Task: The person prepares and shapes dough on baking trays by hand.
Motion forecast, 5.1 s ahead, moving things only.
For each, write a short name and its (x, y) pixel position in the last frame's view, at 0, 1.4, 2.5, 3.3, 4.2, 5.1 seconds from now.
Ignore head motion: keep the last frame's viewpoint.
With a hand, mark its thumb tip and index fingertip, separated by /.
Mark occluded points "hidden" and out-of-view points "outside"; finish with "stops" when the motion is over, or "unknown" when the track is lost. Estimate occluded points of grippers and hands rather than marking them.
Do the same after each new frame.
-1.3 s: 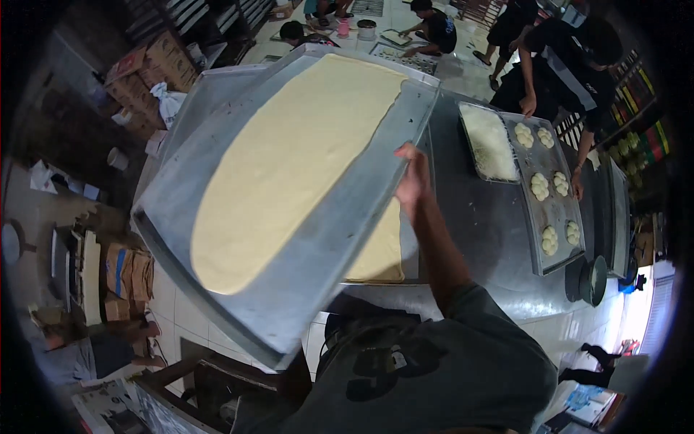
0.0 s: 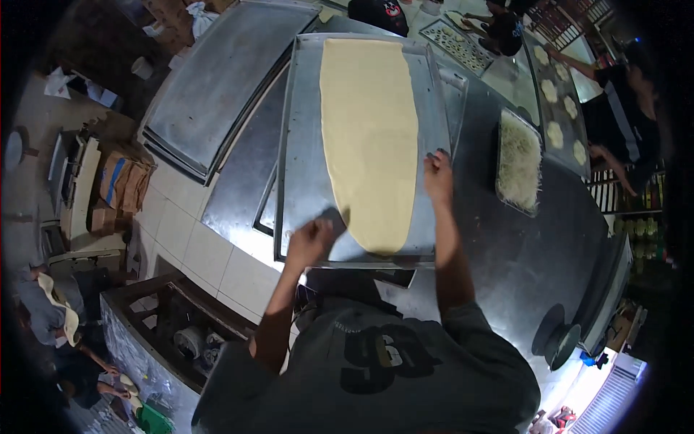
long pale dough sheet: (371, 141) (368, 147) (369, 154) (369, 161) (367, 166) (361, 154)
left hand: (328, 226)/(323, 235) (352, 198)/(344, 183) (339, 232)/(333, 214) (314, 253)/(314, 246) (307, 253)/(301, 245) (315, 206)/(305, 201)
right hand: (425, 156)/(430, 153) (401, 196)/(406, 185) (407, 235)/(409, 217) (413, 255)/(413, 250) (422, 253)/(424, 248) (374, 201)/(372, 199)

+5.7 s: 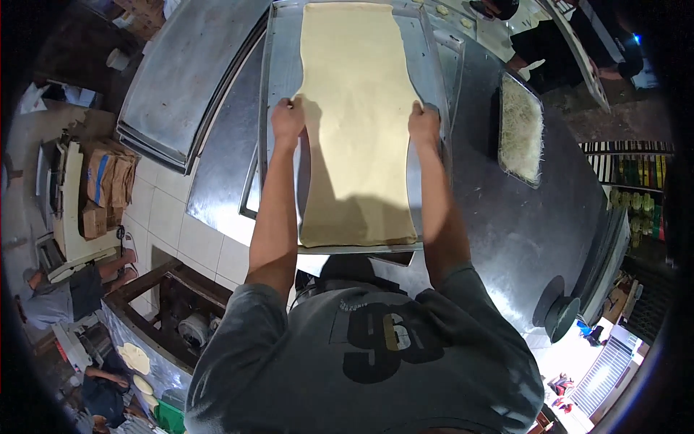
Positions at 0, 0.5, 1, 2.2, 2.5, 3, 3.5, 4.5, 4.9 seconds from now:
long pale dough sheet: (356, 119) (360, 132) (357, 140) (356, 126) (361, 113) (359, 102) (359, 108) (357, 113) (355, 114)
left hand: (304, 97)/(297, 105) (324, 134)/(310, 141) (319, 151)/(305, 148) (306, 221)/(301, 215) (308, 142)/(295, 130) (311, 65)/(296, 66) (313, 90)/(301, 89) (310, 122)/(305, 127) (303, 132)/(297, 134)
right hand: (406, 101)/(413, 116) (401, 132)/(419, 147) (400, 148)/(417, 158) (405, 206)/(416, 202) (414, 158)/(427, 157) (398, 61)/(412, 68) (404, 87)/(419, 92) (406, 104)/(410, 109) (405, 121)/(413, 135)

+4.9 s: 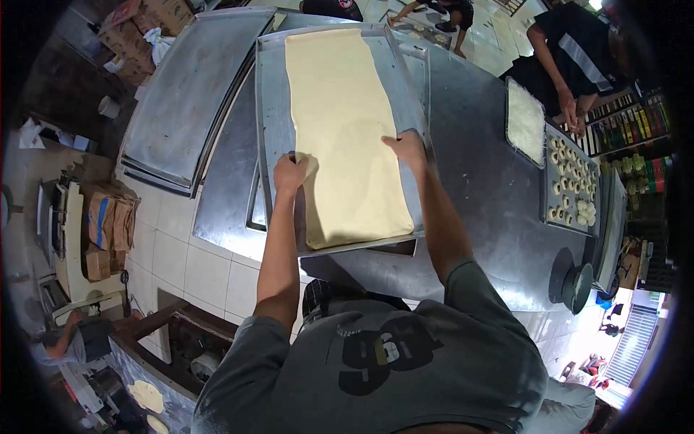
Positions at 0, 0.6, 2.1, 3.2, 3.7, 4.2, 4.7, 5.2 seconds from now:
metal baking tray: (343, 132) (343, 132) (343, 132) (346, 137) (351, 145) (335, 170) (246, 165) (180, 137)
long pale dough sheet: (346, 132) (348, 135) (346, 125) (345, 128) (351, 140) (329, 168) (201, 179) (147, 146)
second metal baking tray with dough: (418, 76) (418, 76) (418, 76) (419, 83) (423, 82) (424, 115) (329, 82) (218, 64)
left hand: (301, 154)/(295, 158) (311, 186)/(297, 184) (307, 172)/(297, 164) (276, 170)/(262, 171) (272, 176)/(267, 182) (252, 188)/(245, 205) (157, 189)/(168, 210) (104, 165)/(117, 179)
right hand: (391, 134)/(401, 147) (389, 166)/(404, 171) (405, 154)/(414, 149) (433, 168)/(437, 173) (436, 164)/(432, 168) (431, 217)/(425, 218) (325, 263)/(323, 253) (255, 186)/(252, 188)

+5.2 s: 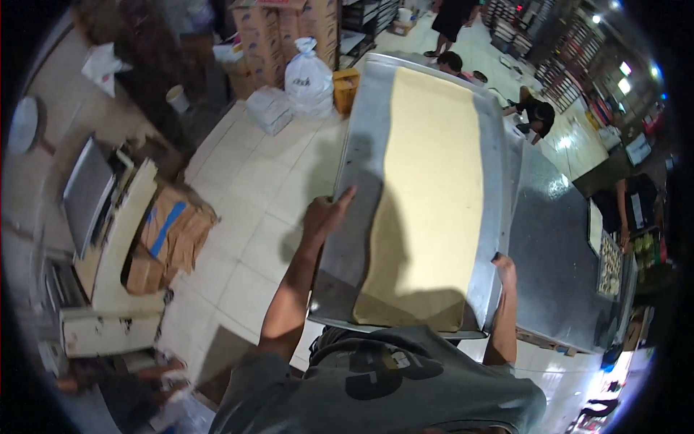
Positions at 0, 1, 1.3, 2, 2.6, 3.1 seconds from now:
metal baking tray: (423, 195) (277, 91) (302, 87) (350, 93) (371, 117) (363, 138)
long pale dough sheet: (429, 197) (276, 90) (303, 87) (352, 92) (374, 115) (366, 137)
second metal baking tray with dough: (514, 163) (343, 59) (364, 67) (402, 85) (415, 114) (403, 135)
left hand: (352, 190)/(336, 212) (219, 82)/(219, 95) (258, 77)/(253, 89) (317, 73)/(307, 81) (351, 93)/(341, 97) (348, 118)/(337, 121)
right hand: (498, 261)/(493, 263) (328, 127)/(327, 128) (343, 127)/(341, 128) (378, 136)/(374, 137) (385, 160)/(384, 161) (378, 170)/(377, 171)

